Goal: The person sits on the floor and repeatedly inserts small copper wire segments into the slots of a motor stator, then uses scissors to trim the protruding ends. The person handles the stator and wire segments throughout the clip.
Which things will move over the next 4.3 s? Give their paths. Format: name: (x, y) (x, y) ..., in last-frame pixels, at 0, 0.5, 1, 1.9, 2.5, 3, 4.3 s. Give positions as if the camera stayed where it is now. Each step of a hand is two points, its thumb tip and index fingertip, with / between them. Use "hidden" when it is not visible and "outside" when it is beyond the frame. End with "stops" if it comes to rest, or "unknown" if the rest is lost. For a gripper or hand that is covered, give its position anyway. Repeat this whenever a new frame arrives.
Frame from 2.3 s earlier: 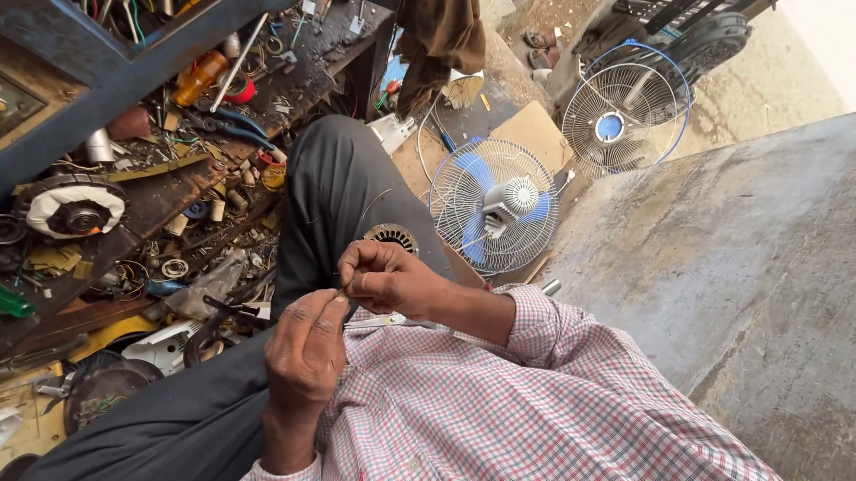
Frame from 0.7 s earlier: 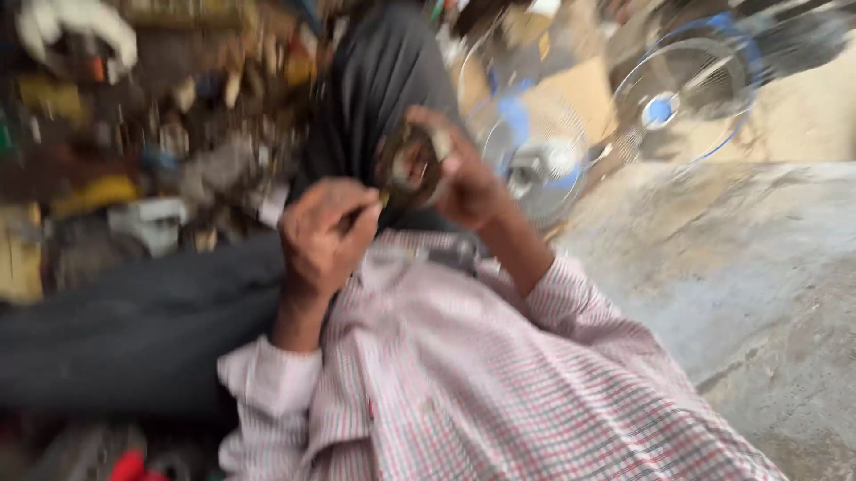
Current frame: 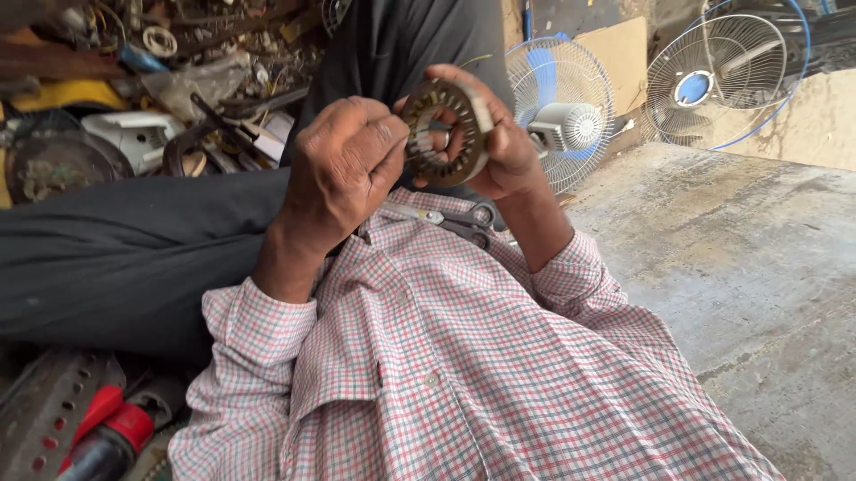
slotted metal stator ring: (444, 131) (429, 133) (427, 130) (428, 125) (410, 118) (410, 127) (450, 117)
left hand: (401, 134)/(399, 124) (395, 136)/(403, 121) (395, 124)/(398, 115) (390, 129)/(387, 124) (412, 163)/(395, 126) (417, 177)/(399, 144) (373, 118)/(369, 109)
right hand: (499, 133)/(430, 68) (461, 113)/(410, 62) (452, 109)/(407, 56) (465, 114)/(410, 65) (445, 112)/(424, 75) (418, 128)/(420, 75) (432, 116)/(429, 66)

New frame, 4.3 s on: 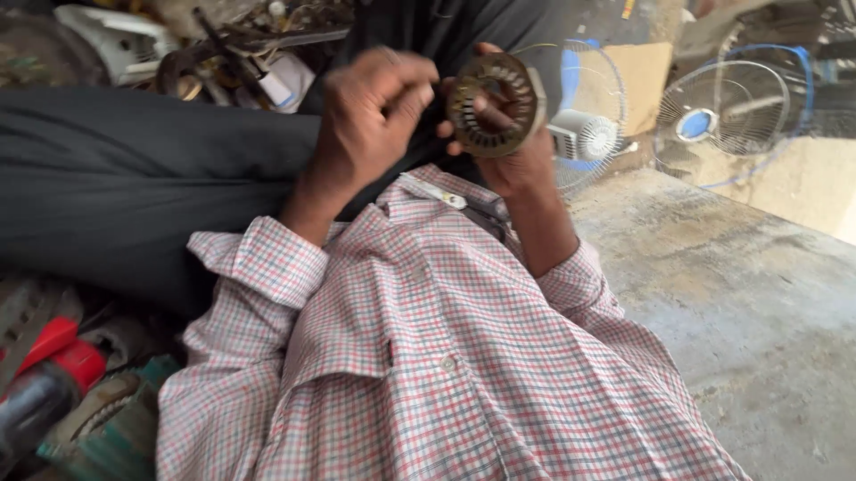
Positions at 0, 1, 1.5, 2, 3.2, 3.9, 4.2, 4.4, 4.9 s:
slotted metal stator ring: (495, 104) (544, 115) (497, 123) (489, 132) (495, 115) (493, 115) (485, 115) (498, 113) (486, 114)
gray-handled scissors: (464, 204) (284, 134) (384, 128) (382, 109) (408, 151) (407, 138) (428, 159) (350, 93) (450, 52)
left hand: (421, 88)/(420, 77) (349, 135)/(340, 123) (433, 116)/(424, 114) (428, 105)/(420, 101) (455, 127)/(442, 125) (442, 119)/(434, 117) (466, 142)/(462, 143) (381, 84)/(375, 76) (451, 83)/(441, 81)
right hand: (480, 99)/(485, 44) (534, 105)/(549, 45) (491, 113)/(500, 61) (488, 117)/(500, 71) (489, 106)/(484, 58) (489, 103)/(481, 55) (481, 104)/(474, 60) (494, 101)/(487, 53) (483, 100)/(474, 53)

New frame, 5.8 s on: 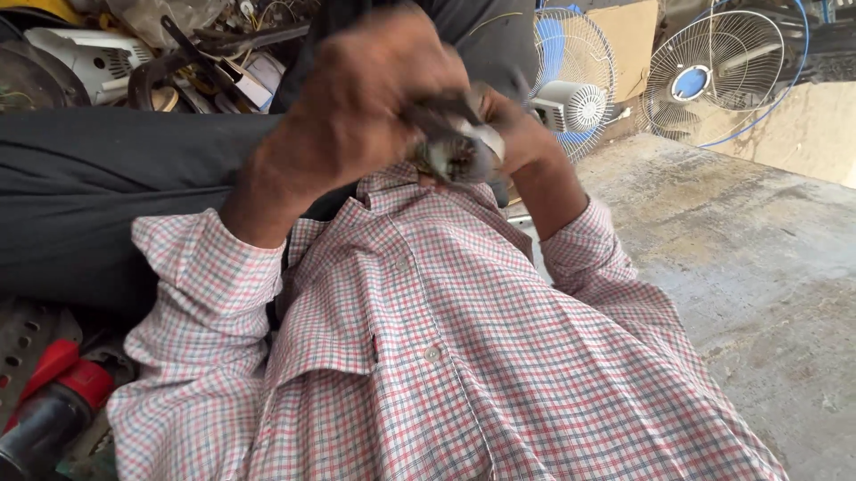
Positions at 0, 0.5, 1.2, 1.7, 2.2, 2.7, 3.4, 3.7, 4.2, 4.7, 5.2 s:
slotted metal stator ring: (463, 150) (454, 98) (448, 99) (457, 97) (461, 70) stops
gray-handled scissors: (444, 127) (300, 124) (271, 98) (366, 84) (462, 159) (437, 169) stops
left hand: (438, 94)/(422, 94) (384, 94)/(375, 89) (361, 86)/(359, 84) (367, 82)/(366, 47) (430, 164)/(437, 145) outside outside outside outside outside outside
right hand: (451, 145)/(420, 129) (443, 82)/(424, 49) (438, 81)/(423, 46) (448, 81)/(433, 43) (481, 58)/(463, 8) (553, 295)/(454, 209) (415, 155)/(403, 133) (384, 153)/(386, 141) (387, 136)/(390, 121) (397, 125)/(397, 109) (393, 133)/(395, 115)

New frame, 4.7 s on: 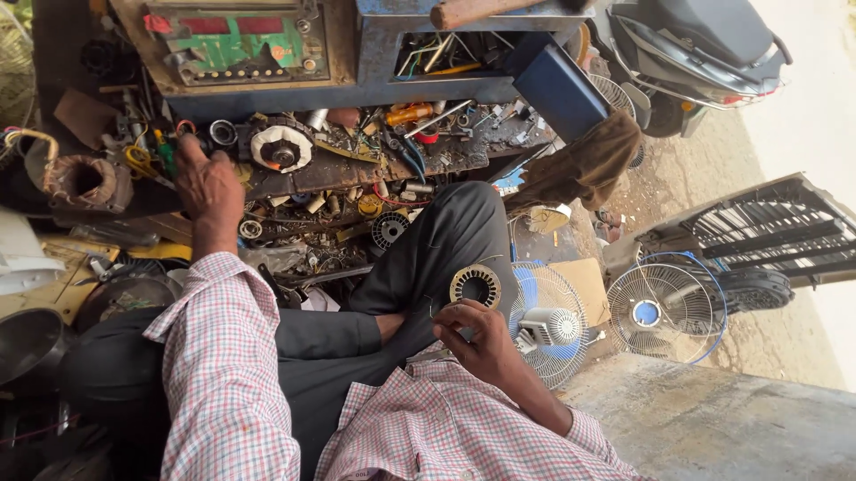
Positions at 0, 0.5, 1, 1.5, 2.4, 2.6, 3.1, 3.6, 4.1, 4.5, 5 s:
gray-handled scissors: (466, 355) (466, 355) (466, 355) (466, 355) (461, 367) (475, 354) (476, 339) (472, 328) (512, 320) (491, 328) (485, 323)
small yellow-brown insulation piece: hidden hidden hidden (445, 301) (459, 302) (453, 296) (464, 286) (462, 284) (471, 271) stops
left hand: (226, 138)/(221, 159) (221, 135)/(212, 138) (361, 238)/(355, 233) (437, 309)/(433, 288) (452, 303)/(451, 293) (454, 300)/(443, 279) (463, 288)/(440, 264) (465, 287)/(441, 260) (463, 272)/(458, 258) (479, 272)/(469, 245) (479, 269)/(461, 242)
right hand: (435, 328)/(435, 319) (433, 333)/(435, 322) (435, 308)/(432, 288) (458, 301)/(450, 288) (489, 374)/(469, 349) (479, 380)/(467, 341) (480, 407)/(454, 341) (470, 391)/(453, 339) (501, 380)/(487, 319) (496, 394)/(468, 329) (487, 389)/(464, 332)

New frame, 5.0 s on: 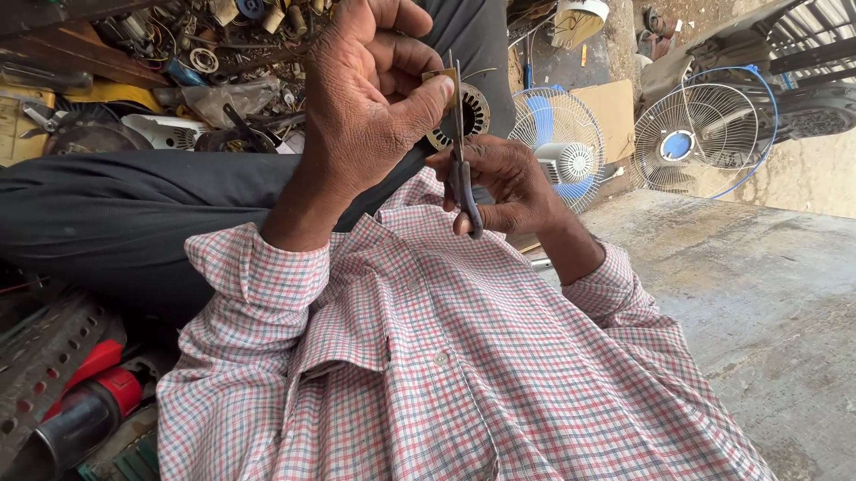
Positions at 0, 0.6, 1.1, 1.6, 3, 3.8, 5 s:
gray-handled scissors: (460, 154) (459, 146) (455, 192) stops
small yellow-brown insulation piece: (443, 79) (440, 93) (439, 76) (457, 116) (445, 109) (443, 122) (435, 124)
left hand: (447, 77)/(418, 33) (440, 93)/(424, 44) (425, 77)/(422, 48) (457, 128)/(456, 115) (441, 116)/(435, 112) (433, 121)/(439, 103) (433, 129)/(434, 119)
right hand: (461, 229)/(436, 166) (454, 215)/(437, 159) (472, 221)/(460, 197) (466, 120)/(466, 116) (453, 121)/(450, 115) (442, 138)/(443, 135) (445, 136)/(436, 126)

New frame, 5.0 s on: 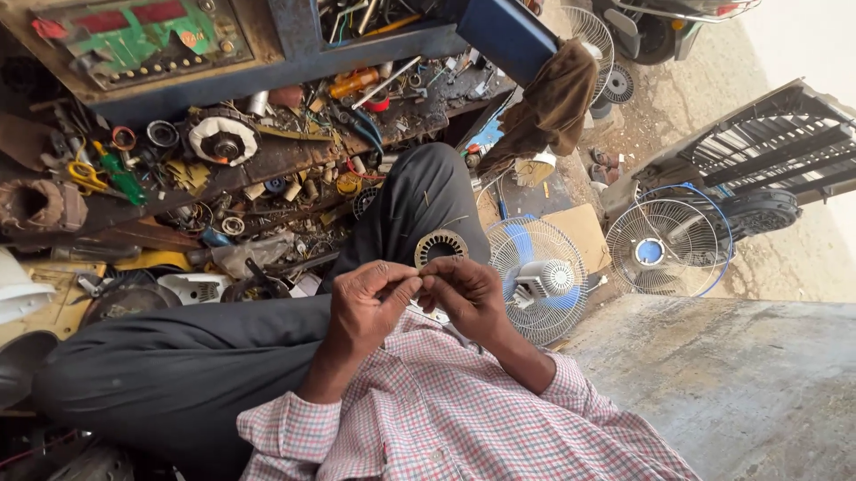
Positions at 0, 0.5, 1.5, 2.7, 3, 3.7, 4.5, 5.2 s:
small yellow-brown insulation piece: (420, 275) (418, 275) (420, 292) hidden hidden (415, 298) (429, 293) (425, 286)
left hand: (419, 280)/(418, 273) (417, 273)/(410, 272) (416, 291)/(414, 294) unknown
right hand: (430, 282)/(422, 275) (426, 274)/(422, 272) (428, 296)/(425, 291) outside (534, 455)/(520, 453) (427, 298)/(426, 289) (443, 285)/(443, 281) (430, 290)/(432, 287)

